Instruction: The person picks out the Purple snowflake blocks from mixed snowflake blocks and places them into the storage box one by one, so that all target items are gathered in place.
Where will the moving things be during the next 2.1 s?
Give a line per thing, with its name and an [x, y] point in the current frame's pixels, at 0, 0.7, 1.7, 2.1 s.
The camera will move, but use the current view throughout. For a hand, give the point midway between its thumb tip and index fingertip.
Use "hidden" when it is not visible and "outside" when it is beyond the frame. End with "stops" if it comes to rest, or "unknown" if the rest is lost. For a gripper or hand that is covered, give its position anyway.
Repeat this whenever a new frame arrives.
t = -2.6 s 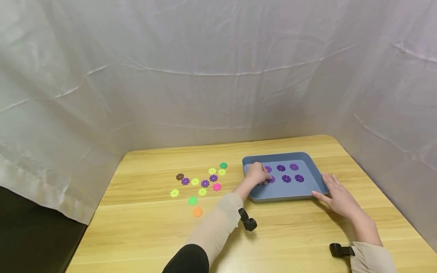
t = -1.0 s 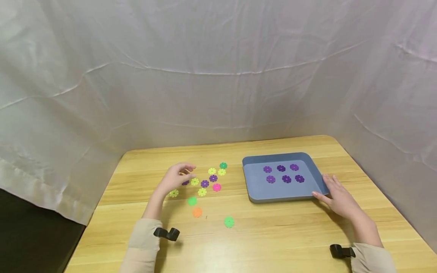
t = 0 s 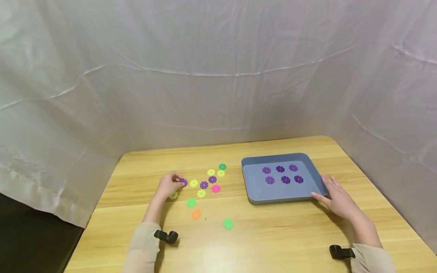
purple snowflake block: [183, 182] [190, 172] [244, 166] [252, 161]
left hand: [184, 182] [191, 170] [244, 164] [252, 160]

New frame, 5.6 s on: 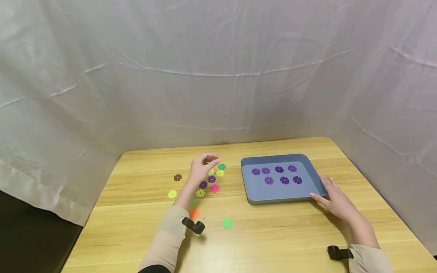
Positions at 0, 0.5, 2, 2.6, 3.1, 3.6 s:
purple snowflake block: [203, 185] [203, 185] [217, 176] [246, 168] [258, 173] [261, 181]

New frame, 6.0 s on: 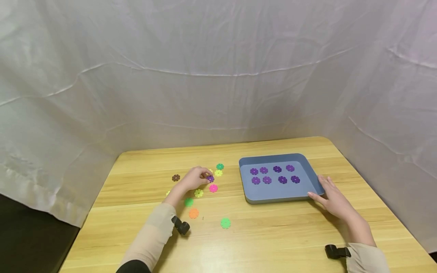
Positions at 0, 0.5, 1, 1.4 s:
purple snowflake block: [210, 179] [209, 178] [214, 175] [231, 172]
left hand: [213, 179] [211, 179] [216, 175] [231, 171]

